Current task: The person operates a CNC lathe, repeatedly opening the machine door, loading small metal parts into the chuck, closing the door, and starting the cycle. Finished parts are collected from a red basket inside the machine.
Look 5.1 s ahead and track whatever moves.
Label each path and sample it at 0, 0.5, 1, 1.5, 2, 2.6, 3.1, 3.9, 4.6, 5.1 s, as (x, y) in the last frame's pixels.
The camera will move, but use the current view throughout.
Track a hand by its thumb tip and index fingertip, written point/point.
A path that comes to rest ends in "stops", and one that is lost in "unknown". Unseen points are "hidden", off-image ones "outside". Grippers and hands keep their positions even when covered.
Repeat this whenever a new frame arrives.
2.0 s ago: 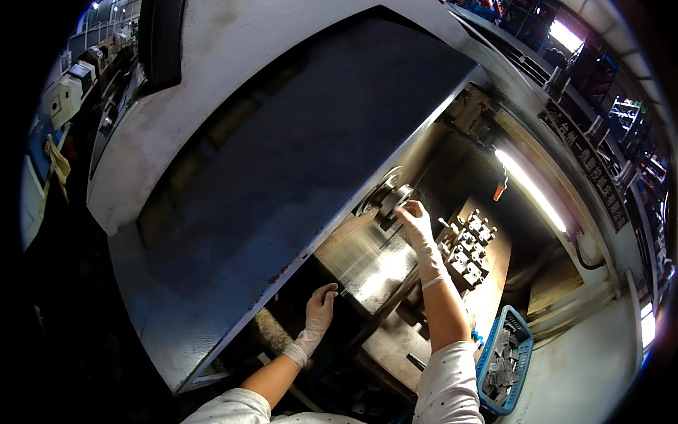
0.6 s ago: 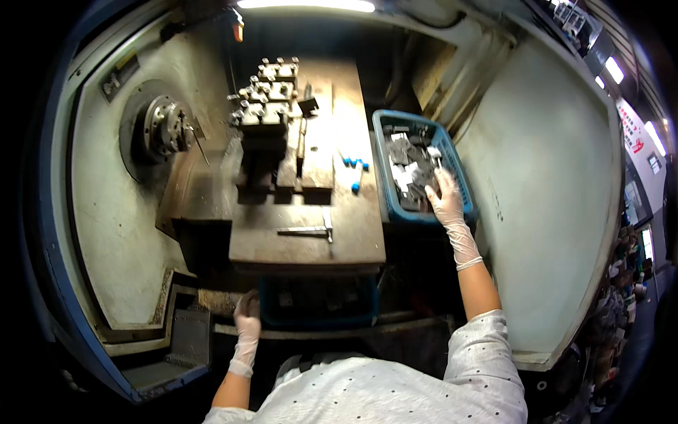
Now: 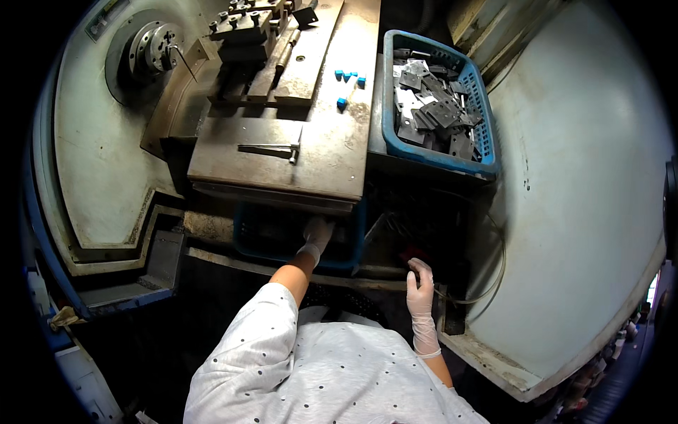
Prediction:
L-shaped hex key: (185, 63) (185, 63) (185, 63) (185, 63) (185, 63) (185, 63) (185, 63) (185, 63) (185, 63) (204, 62)
rusty square metal plate: hidden hidden (262, 245) (200, 255) (197, 232) (167, 50) (173, 29) (172, 45) (173, 51) (180, 50)
left hand: (335, 225)/(326, 217) (324, 210)/(318, 207) (250, 248)/(251, 242) (185, 248)/(213, 260) (173, 207)/(206, 222) (167, 50)/(166, 52) (171, 25)/(171, 23) (170, 53)/(160, 36) (174, 52)/(156, 43) (181, 53)/(161, 39)
right hand: (412, 273)/(413, 263) (418, 276)/(417, 268) (284, 254)/(277, 251) (212, 250)/(202, 243) (220, 230)/(204, 217) (351, 209)/(363, 181) (333, 223)/(333, 205) (340, 230)/(337, 213) (200, 164)/(185, 146) (208, 66)/(209, 61)

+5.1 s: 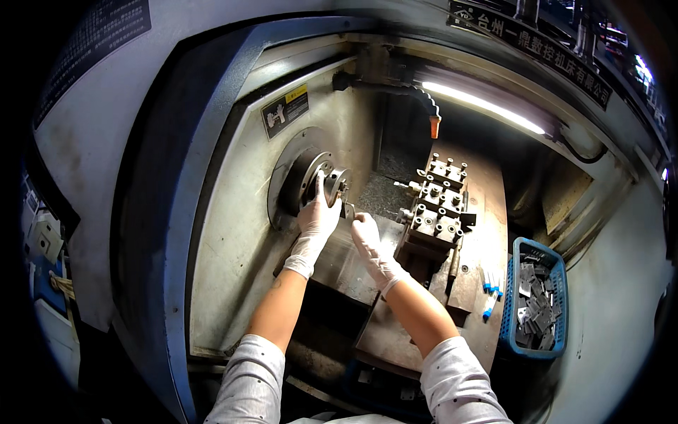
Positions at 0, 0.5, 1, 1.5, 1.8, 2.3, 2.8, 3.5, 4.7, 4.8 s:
L-shaped hex key: (354, 215) (348, 210) (351, 185) (360, 197) (351, 205) (343, 217) (349, 222) (351, 217) (418, 312) (418, 314)
round steel lathe chuck: (328, 182) (324, 184) (328, 185) (327, 181) (318, 186) (317, 187) (318, 185) (320, 181) (308, 199) (308, 199)
left hand: (340, 200)/(320, 171) (343, 201)/(323, 177) (341, 201)/(326, 176) (347, 202)/(326, 169) (345, 171)/(343, 166) (346, 168)/(344, 163) (343, 174)/(344, 168) (346, 172)/(346, 172) (353, 191)/(342, 163) (363, 212)/(345, 184)
right hand: (356, 222)/(355, 213) (349, 222)/(344, 211) (357, 175)/(348, 175) (365, 187)/(367, 178) (360, 193)/(361, 187) (339, 223)/(330, 246) (347, 227)/(338, 237) (347, 221)/(335, 242) (440, 315)/(441, 312) (442, 315)/(441, 312)

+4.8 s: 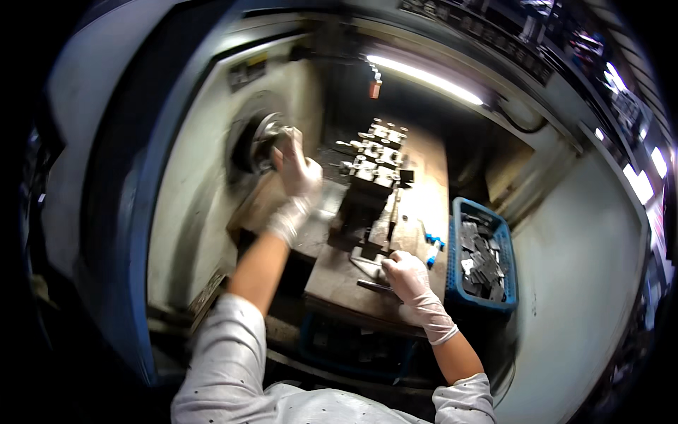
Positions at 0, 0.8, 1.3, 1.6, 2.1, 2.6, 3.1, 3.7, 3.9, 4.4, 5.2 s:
left hand: (317, 163)/(303, 136) (91, 187)/(51, 166) unknown
right hand: (391, 266)/(390, 262) (276, 373)/(269, 368) outside unknown

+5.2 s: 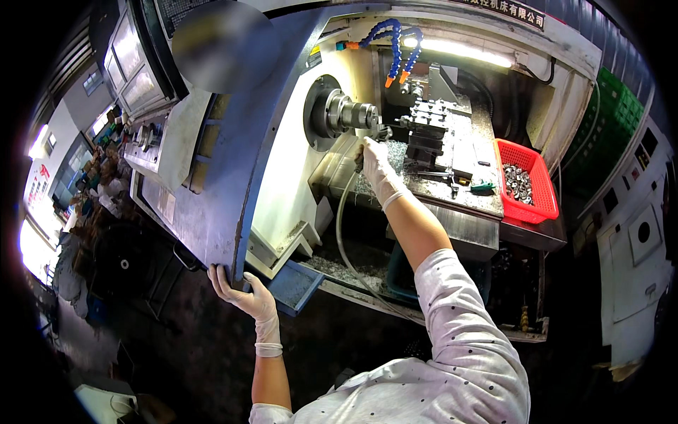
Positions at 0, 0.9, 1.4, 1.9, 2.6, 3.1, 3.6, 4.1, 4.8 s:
air blow gun with green trigger: (368, 146) (516, 306) hidden hidden hidden hidden hidden hidden hidden
small metal blank: hidden hidden hidden (451, 278) (375, 116) hidden hidden hidden hidden
left hand: (241, 275)/(216, 268) (226, 280)/(194, 273) (218, 283)/(187, 274) (226, 286)/(193, 281) (242, 291)/(212, 286) (165, 244)/(142, 231) (132, 154)/(136, 138) (176, 145)/(154, 129) outside
right hand: (366, 135)/(364, 141) (511, 305)/(515, 303) (431, 285)/(431, 281) (447, 270)/(446, 271) (379, 112)/(383, 113) (366, 113)/(374, 115) (370, 114)/(381, 115) (353, 137)/(354, 134) (291, 401)/(294, 403)

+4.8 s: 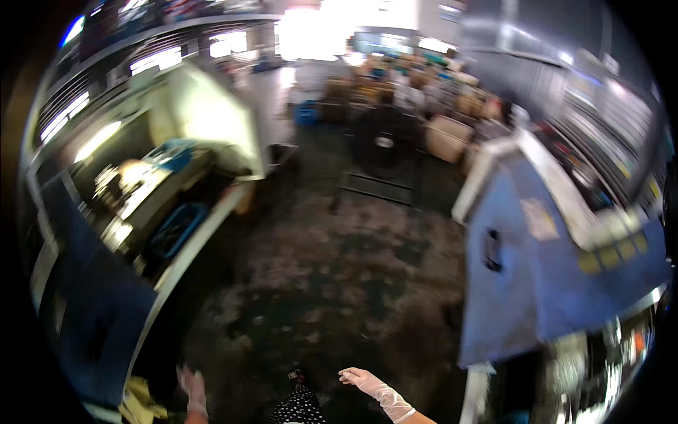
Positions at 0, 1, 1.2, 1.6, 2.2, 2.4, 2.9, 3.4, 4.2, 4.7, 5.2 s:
L-shaped hex key: hidden (131, 221) (123, 215) (90, 233) (98, 250) (91, 238) (87, 240) (90, 237) (93, 246) stops
round steel lathe chuck: hidden (76, 235) (76, 235) (76, 235) (76, 235) (76, 235) (76, 235) (76, 235) (75, 242) (75, 249) (75, 234)
left hand: (195, 371)/(184, 362) (113, 300)/(95, 304) (115, 301)/(96, 306) (117, 302)/(97, 308) (118, 305)/(98, 313) (117, 306)/(98, 314) (117, 297)/(98, 306) (86, 225)/(76, 226) (76, 229)/(75, 231) (79, 237)/(79, 240) (77, 226)/(75, 226)
right hand: (341, 373)/(335, 373) (134, 215)/(135, 215) (125, 212)/(122, 214) (92, 233)/(89, 233) (90, 236)/(90, 238) (90, 236)/(90, 238) (89, 239)/(88, 238) (91, 245)/(88, 247) (96, 254)/(99, 258) (95, 256)/(97, 256) (94, 244)/(93, 248)

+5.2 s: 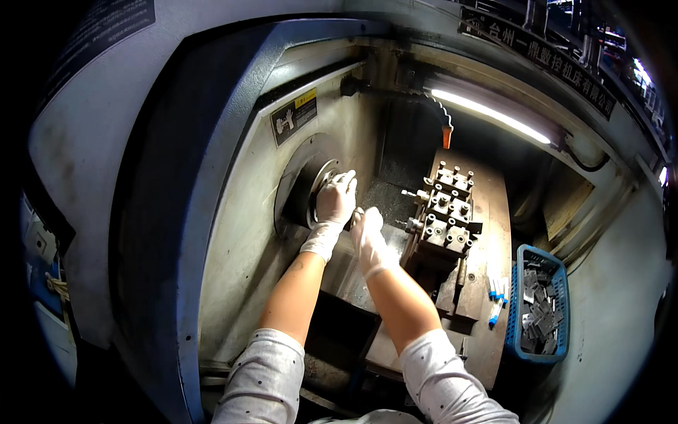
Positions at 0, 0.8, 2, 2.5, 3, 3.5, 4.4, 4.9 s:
L-shaped hex key: (357, 215) (365, 220) (364, 236) stops
rusty square metal plate: hidden (319, 221) (340, 284) (356, 224) (546, 333) (546, 342) stops
grey square metal plate: hidden hidden hidden hidden hidden hidden (383, 396) (349, 311)
left hand: (357, 180)/(355, 174) (312, 218)/(321, 209) (338, 280)/(344, 272) (339, 261)/(331, 245) (321, 345)/(318, 334) (425, 377)/(419, 372) (369, 394)/(375, 387) (348, 313)/(345, 305)
right hand: (363, 208)/(358, 209) (367, 230)/(364, 220) (348, 220)/(356, 197) (380, 222)/(372, 218) (541, 336)/(552, 321) (485, 414)/(488, 405) (394, 398)/(386, 394) (407, 382)/(392, 385)

